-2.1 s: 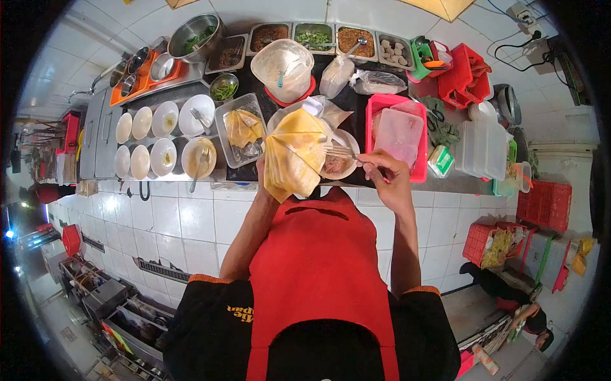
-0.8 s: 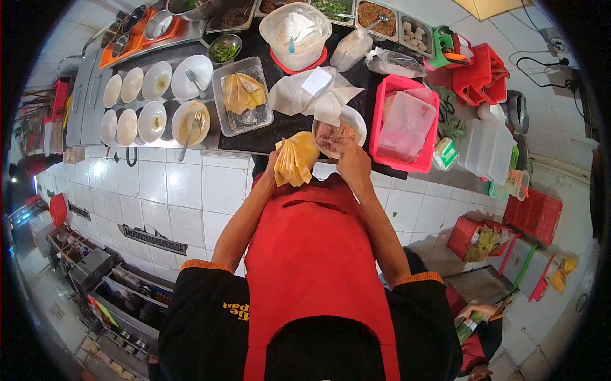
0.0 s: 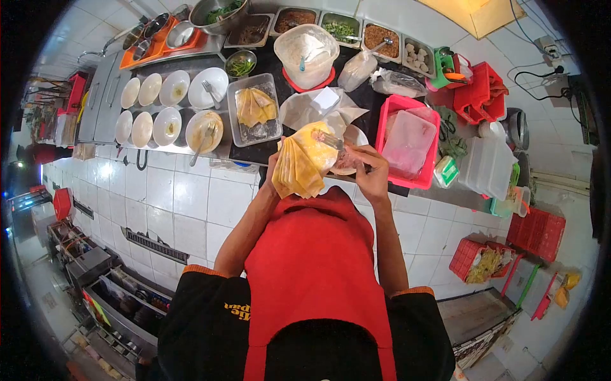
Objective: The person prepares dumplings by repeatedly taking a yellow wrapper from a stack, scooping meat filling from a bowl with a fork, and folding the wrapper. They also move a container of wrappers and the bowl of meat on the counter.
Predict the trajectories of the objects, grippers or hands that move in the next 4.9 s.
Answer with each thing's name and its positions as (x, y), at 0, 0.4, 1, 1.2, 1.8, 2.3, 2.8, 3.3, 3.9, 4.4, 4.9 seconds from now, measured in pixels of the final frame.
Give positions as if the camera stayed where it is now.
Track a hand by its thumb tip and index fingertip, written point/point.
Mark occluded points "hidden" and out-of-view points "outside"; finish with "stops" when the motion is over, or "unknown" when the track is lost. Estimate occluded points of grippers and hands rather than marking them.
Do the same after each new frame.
stack of yellow wrappers: (306, 154) (308, 153) (299, 146) (313, 156) (313, 159) (318, 159) (294, 165) (302, 170) (297, 167) (304, 144) (309, 141)
metal fork: (342, 148) (349, 150) (347, 149) (335, 143) (333, 150) (334, 145) (350, 162) (344, 156) (349, 164) (356, 140) (351, 148)
left hand: (280, 138)/(309, 139) (284, 145)/(304, 142) (265, 134)/(300, 130) (289, 141)/(316, 142) (291, 142)/(319, 147) (297, 141)/(321, 146) (275, 149)/(297, 150) (288, 151)/(308, 157) (282, 149)/(304, 153) (275, 130)/(302, 130) (274, 129)/(306, 127)
right hand: (356, 158)/(348, 147) (369, 160)/(354, 146) (363, 157)/(356, 147) (335, 158)/(340, 143) (334, 161)/(336, 152) (332, 164)/(342, 157) (352, 167)/(345, 158) (346, 160)/(342, 155) (359, 171)/(349, 160) (368, 151)/(362, 141) (357, 153)/(347, 140)

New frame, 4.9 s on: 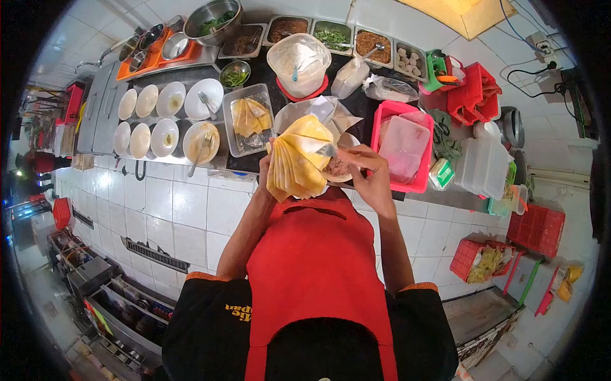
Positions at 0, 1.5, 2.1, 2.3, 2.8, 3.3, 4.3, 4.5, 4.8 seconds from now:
stack of yellow wrappers: (303, 150) (300, 184) (298, 176) (302, 168) (307, 161) (304, 156) (305, 161) (297, 157) (282, 176)
metal fork: (344, 157) (336, 169) (341, 169) (334, 160) (334, 153) (338, 154) (329, 156) (309, 178) (344, 174)
left hand: (269, 141)/(299, 137) (285, 167)/(306, 172) (277, 157)/(303, 161) (278, 150)/(306, 153) (284, 146)/(310, 151) (274, 143)/(303, 142) (278, 146)/(306, 149) (274, 146)/(297, 144) (258, 162)/(285, 159)
right hand: (350, 161)/(339, 149) (340, 183)/(337, 179) (349, 180)/(340, 171) (347, 168)/(339, 157) (333, 168)/(337, 160) (359, 168)/(343, 153) (325, 167)/(329, 155) (303, 187)/(303, 173) (348, 181)/(341, 174)

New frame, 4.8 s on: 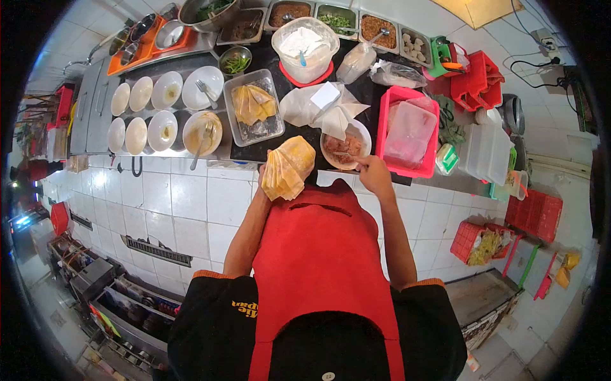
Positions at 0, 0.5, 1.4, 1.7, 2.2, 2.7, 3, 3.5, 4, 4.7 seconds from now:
stack of yellow wrappers: (291, 164) (304, 169) (310, 150) (316, 146) (306, 140) (314, 144) (296, 163) (304, 166) (304, 166) (308, 145)
metal fork: (355, 161) (348, 157) (348, 149) (362, 145) (358, 148) (313, 169) (356, 155) (349, 151) (349, 152) (348, 140)
left hand: (265, 151)/(293, 147) (290, 154)/(310, 159) (280, 135)/(312, 136) (288, 132)/(317, 134) (273, 131)/(307, 123) (282, 135)/(308, 137) (276, 146)/(298, 147) (290, 148)/(304, 155) (290, 148)/(309, 153) (283, 131)/(313, 131)
right hand: (359, 167)/(352, 161) (350, 165)/(346, 161) (363, 158)/(355, 146) (379, 158)/(367, 142) (375, 161)/(368, 150) (328, 174)/(327, 161) (364, 159)/(356, 151) (354, 163)/(349, 157) (354, 161)/(351, 158) (362, 149)/(354, 141)

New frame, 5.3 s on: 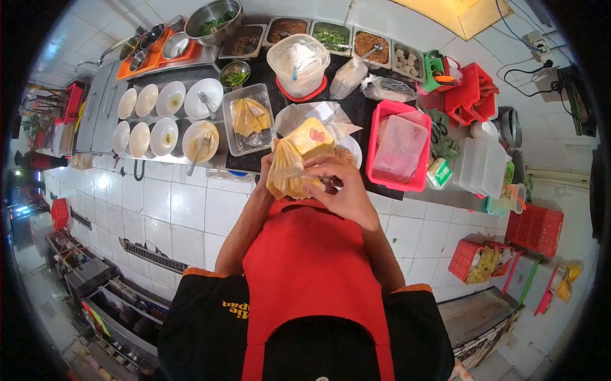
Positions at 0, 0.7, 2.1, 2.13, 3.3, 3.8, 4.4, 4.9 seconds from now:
stack of yellow wrappers: (304, 149) (295, 151) (293, 181) (293, 181) (290, 167) (297, 152) (293, 147) (290, 140)
metal fork: (310, 174) (339, 158) (337, 172) (333, 172) (324, 153) (329, 140) (332, 145) (333, 146)
left hand: (272, 142)/(296, 145) (258, 144)/(288, 141) (276, 167)/(292, 170) (276, 166)/(292, 169) (266, 149)/(293, 151) (262, 140)/(292, 141) (257, 135)/(293, 132) (251, 138)/(282, 129)
right hand: (313, 182)/(316, 173) (353, 164)/(339, 152) (338, 173)/(335, 169) (338, 174)/(335, 169) (336, 161)/(328, 151) (330, 160)/(333, 149) (352, 159)/(338, 145) (344, 156)/(333, 144)

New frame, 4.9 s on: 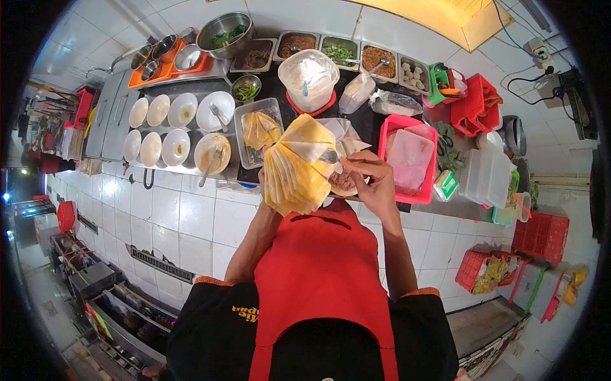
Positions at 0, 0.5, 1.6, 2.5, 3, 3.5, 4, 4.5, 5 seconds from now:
stack of yellow wrappers: (303, 155) (307, 161) (194, 132) (313, 189) (308, 184) (322, 162) (327, 161) (330, 164) (310, 173)
metal fork: (344, 162) (327, 151) hidden (354, 183) (358, 180) (370, 162) (365, 165) (359, 158) (318, 174)
left hand: (264, 153)/(295, 145) (271, 155)/(301, 159) (175, 139)/(187, 123) (315, 180)/(318, 181) (302, 176)/(311, 176) (308, 155)/(321, 151) (313, 156)/(323, 149) (318, 154)/(325, 150) (315, 181)/(321, 167)
right hand: (354, 172)/(344, 160) (326, 172)/(331, 163) (276, 130)/(285, 109) (351, 188)/(348, 184) (367, 191)/(361, 184) (379, 175)/(375, 164) (376, 170)/(367, 160) (358, 170)/(360, 158) (329, 186)/(325, 177)

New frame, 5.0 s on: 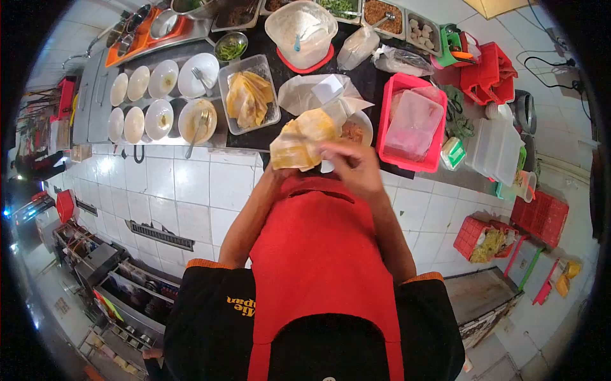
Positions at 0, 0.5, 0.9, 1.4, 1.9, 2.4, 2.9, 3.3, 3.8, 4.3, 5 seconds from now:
stack of yellow wrappers: (304, 139) (305, 159) (306, 158) (301, 157) (307, 137) (310, 139) (307, 139) (307, 138) (298, 132) (311, 139) (302, 158)
metal fork: (313, 143) (350, 150) (351, 150) (355, 148) (364, 138) (363, 132) (354, 134) (354, 129) (354, 125) (293, 164) (350, 142)
left hand: (311, 147)/(317, 130) (303, 157)/(309, 149) (305, 157)/(312, 149) (297, 150)/(308, 142) (294, 140)/(302, 127) (285, 129)/(304, 122) (289, 136)/(308, 124) (295, 138)/(307, 124) (306, 143)/(302, 122) (290, 137)/(309, 131) (313, 164)/(317, 156)
right hand: (326, 156)/(321, 146) (354, 156)/(348, 150) (354, 153)/(351, 150) (365, 157)/(358, 148) (381, 152)/(374, 139) (379, 146)/(368, 131) (374, 147)/(361, 135) (370, 146)/(357, 133) (368, 145)/(364, 131) (305, 166)/(305, 148) (352, 153)/(351, 153)

